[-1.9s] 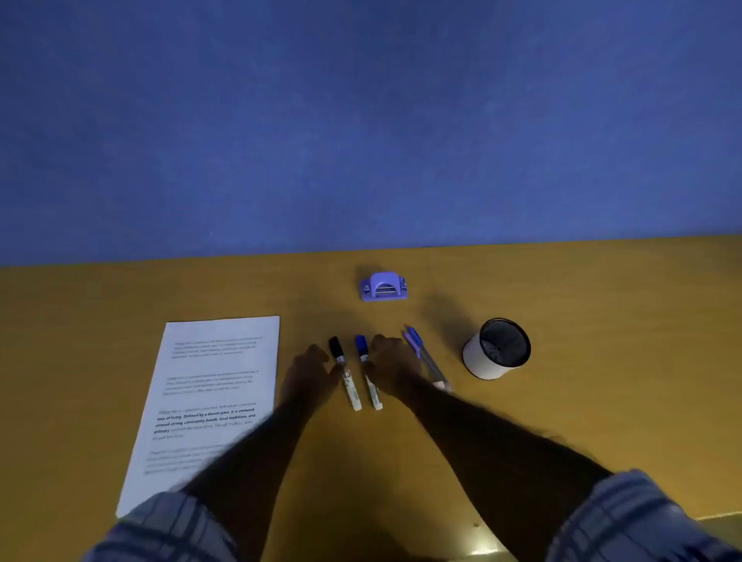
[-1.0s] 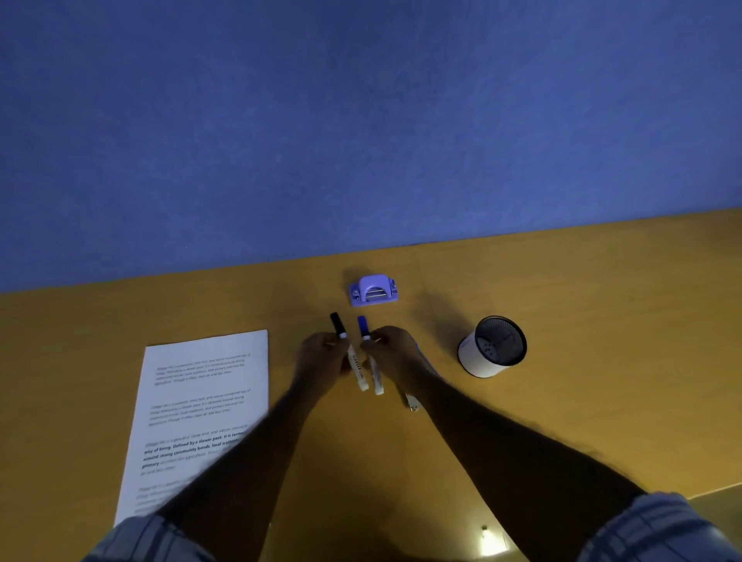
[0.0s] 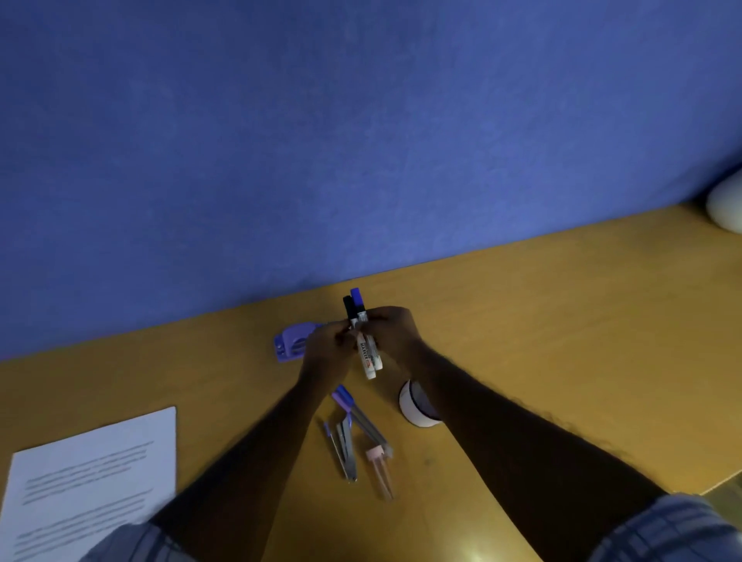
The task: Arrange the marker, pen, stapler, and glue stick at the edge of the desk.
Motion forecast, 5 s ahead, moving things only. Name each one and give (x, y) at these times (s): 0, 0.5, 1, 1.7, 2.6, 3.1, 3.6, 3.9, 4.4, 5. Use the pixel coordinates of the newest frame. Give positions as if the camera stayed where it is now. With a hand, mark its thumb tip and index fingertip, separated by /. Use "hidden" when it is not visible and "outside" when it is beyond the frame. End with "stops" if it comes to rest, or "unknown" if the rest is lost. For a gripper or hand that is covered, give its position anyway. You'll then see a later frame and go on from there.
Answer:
black-capped white marker: (359, 337) (380, 301) (382, 306) stops
blue-capped white marker: (366, 329) (393, 297) (393, 307) (394, 292) (399, 303) stops
small blue-grey stapler: (343, 450) (343, 450) (343, 450) (343, 450) (343, 450) (343, 450) (341, 438) (339, 421) (411, 287) (419, 275)
clear glue stick with pink cap: (380, 472) (380, 472) (380, 472) (380, 472) (387, 499) (354, 443) (284, 442) (280, 424) (332, 361) (369, 326)
left hand: (356, 327)/(361, 337) (380, 292)/(377, 295) (387, 296)/(378, 300) (349, 344)/(343, 333) (307, 441)/(306, 427) (356, 448)/(355, 433) (291, 426)/(291, 419) (283, 412)/(283, 404) (335, 352)/(334, 352) (371, 319)/(367, 312)
right hand: (356, 328)/(357, 322) (384, 286)/(386, 288) (393, 289)/(397, 296) (394, 294)/(395, 299) (370, 464)/(388, 448) (354, 429)/(363, 442) (336, 463)/(351, 435) (333, 447)/(344, 434) (405, 302)/(422, 307) (416, 282)/(432, 280)

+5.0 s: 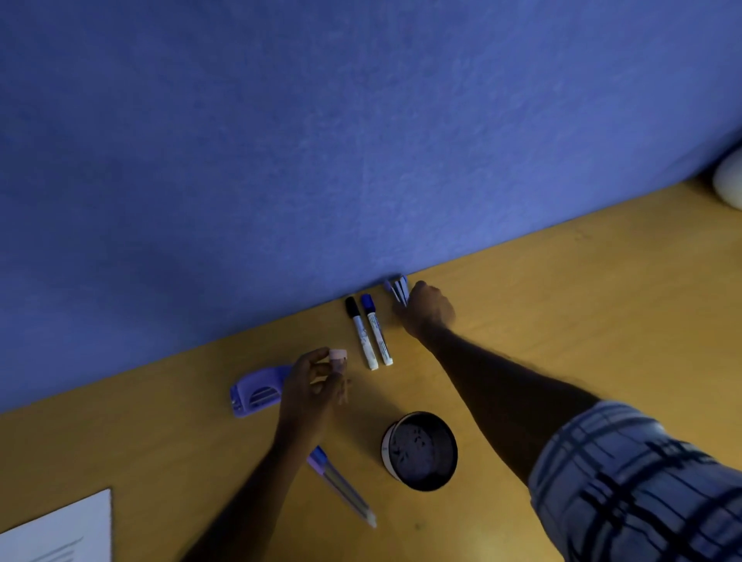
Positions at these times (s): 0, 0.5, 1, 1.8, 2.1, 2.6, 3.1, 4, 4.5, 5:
clear glue stick with pink cap: (339, 371) (367, 343) (416, 322) (422, 314) (423, 314) (424, 307) stops
blue-capped pen: (344, 486) (344, 486) (344, 486) (344, 486) (344, 486) (344, 486) (344, 486) (326, 478) (339, 460) (321, 467)
purple-capped pen: (340, 490) (340, 490) (340, 490) (340, 490) (340, 490) (340, 490) (340, 490) (319, 483) (319, 492) (314, 477)
left hand: (341, 361)/(336, 352) (366, 329)/(363, 326) (370, 344)/(363, 333) (348, 369)/(347, 356) (343, 371)/(341, 357) (328, 405)/(326, 390) (286, 467)/(283, 448) (300, 507)/(295, 488) (297, 497)/(292, 483) (294, 492)/(293, 481)
right hand: (396, 302)/(414, 297) (383, 350)/(381, 342) (415, 337)/(423, 338) (411, 322)/(431, 319) (411, 323)/(432, 314) (419, 347)/(440, 317) (314, 462)/(319, 428) (338, 491)/(341, 476) (337, 467)/(339, 484) (314, 479)/(328, 490)

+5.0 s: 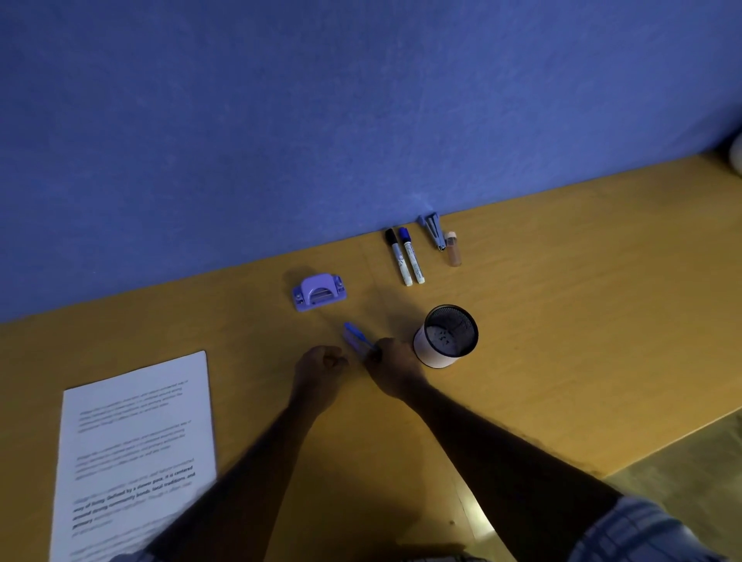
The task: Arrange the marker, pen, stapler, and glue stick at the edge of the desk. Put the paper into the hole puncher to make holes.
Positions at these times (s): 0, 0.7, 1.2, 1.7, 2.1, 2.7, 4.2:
blue-capped pen: (369, 343) (386, 276) (410, 249) (434, 248) (428, 253) (425, 240) (421, 250)
purple-capped pen: (363, 350) (375, 279) (406, 251) (427, 252) (425, 257) (419, 255) (419, 255)
left hand: (347, 361)/(344, 356) (374, 261)/(377, 268) (405, 236)/(410, 237) (429, 237)/(430, 242) (401, 257)/(392, 252) (406, 264)/(397, 257) (282, 396)/(245, 355)
right hand: (363, 352)/(373, 363) (390, 272)/(383, 279) (410, 243)/(408, 247) (430, 250)/(433, 244) (425, 246)/(428, 251) (428, 241)/(431, 241) (331, 368)/(336, 309)

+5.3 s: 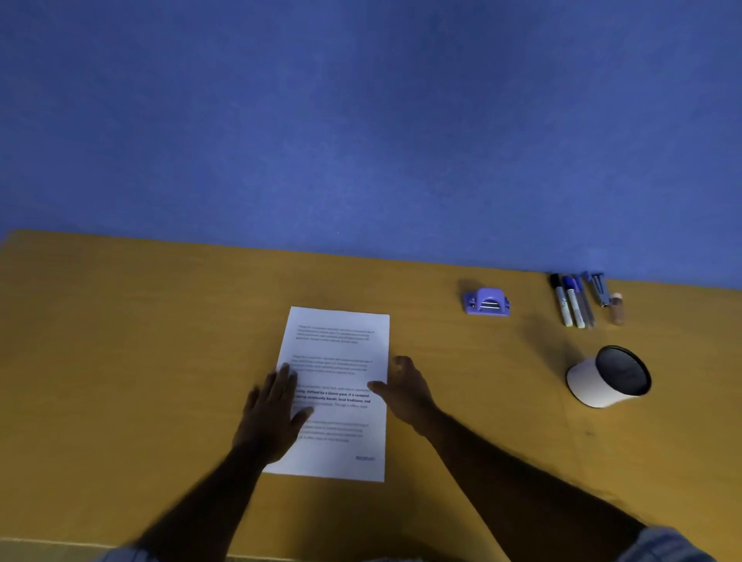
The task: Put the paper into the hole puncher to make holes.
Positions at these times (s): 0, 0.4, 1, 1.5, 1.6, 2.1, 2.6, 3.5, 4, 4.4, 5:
stack of printed paper: (332, 388) (336, 392) (336, 392) (347, 391) (358, 387) (406, 366) (430, 371) (449, 383) stops
left hand: (309, 405)/(289, 366) (309, 407)/(290, 369) (310, 406)/(290, 369) (292, 404)/(265, 381) (282, 413)/(254, 396) (372, 385)/(376, 374) (398, 398)/(394, 381) (414, 354)/(418, 348) (421, 341)/(420, 333) stops
right hand: (369, 384)/(393, 361) (366, 376)/(375, 373) (367, 379)/(359, 373) (380, 383)/(377, 370) (389, 381)/(385, 368) (446, 373)/(440, 359) (482, 384)/(479, 364) (533, 360)/(527, 363) (537, 348)/(534, 350) (541, 352)/(536, 350) (540, 355)/(533, 351)

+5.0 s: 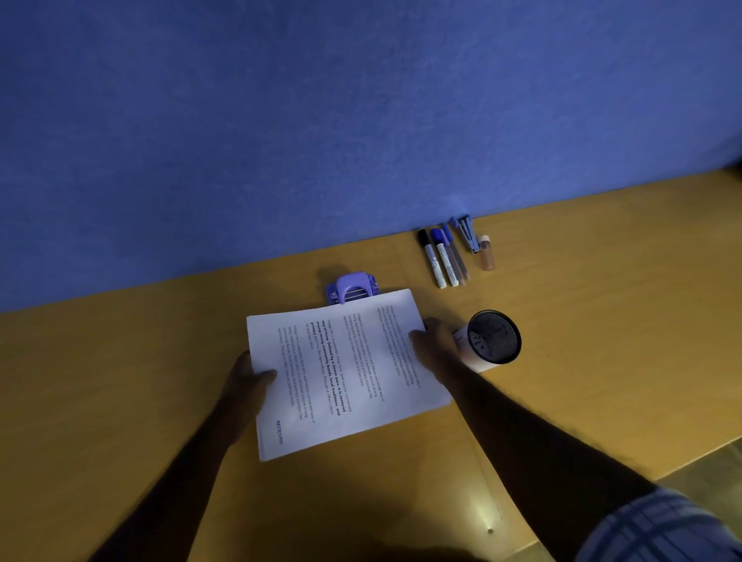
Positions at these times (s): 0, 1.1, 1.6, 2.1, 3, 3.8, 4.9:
stack of printed paper: (343, 372) (325, 383) (332, 371) (344, 366) (349, 360) stops
left hand: (276, 375)/(278, 358) (257, 389)/(264, 371) (264, 372)/(273, 356) (281, 364)/(288, 349) (280, 365)/(282, 346) (282, 361)/(276, 343) (293, 357)/(276, 347)
right hand: (418, 334)/(412, 328) (401, 322)/(397, 327) (411, 318)/(410, 319) (420, 317)/(424, 317) (354, 275)/(353, 270) (347, 276)/(352, 273) (344, 286)/(357, 275)

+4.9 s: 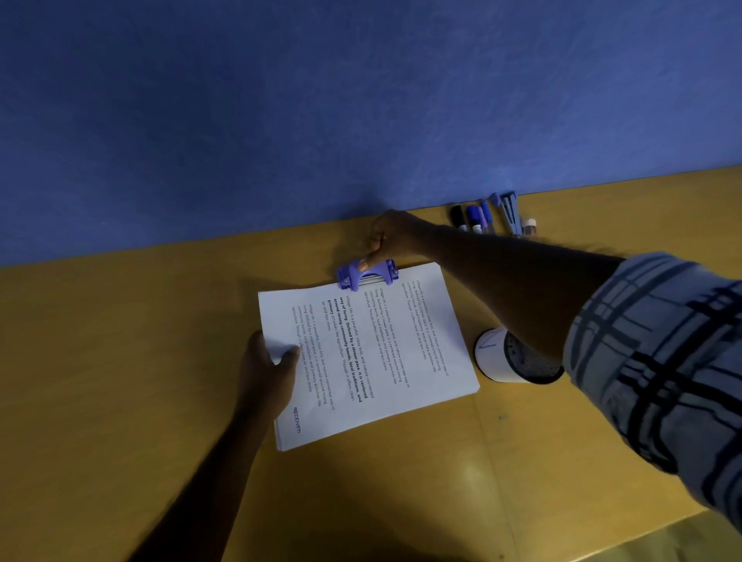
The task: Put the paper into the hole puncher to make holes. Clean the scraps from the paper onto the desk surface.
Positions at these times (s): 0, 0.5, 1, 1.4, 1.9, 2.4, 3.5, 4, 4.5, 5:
stack of printed paper: (363, 350) (363, 351) (366, 350) (364, 353) (364, 359) (354, 379) (372, 432) (367, 369) (365, 396) (374, 410)
left hand: (298, 348)/(279, 333) (298, 348)/(278, 333) (297, 344)/(280, 329) (296, 347)/(283, 328) (293, 348)/(282, 330) (289, 376)/(284, 358) (269, 476)/(265, 450) (295, 416)/(296, 388) (315, 424)/(295, 385) (324, 432)/(301, 398)
right hand: (361, 268)/(376, 255) (358, 269)/(379, 247) (354, 260)/(373, 241) (405, 277)/(399, 265) (387, 270)/(380, 247) (404, 289)/(401, 294) (431, 464)/(431, 434) (449, 392)/(447, 351) (429, 403)/(440, 359) (416, 424)/(431, 398)

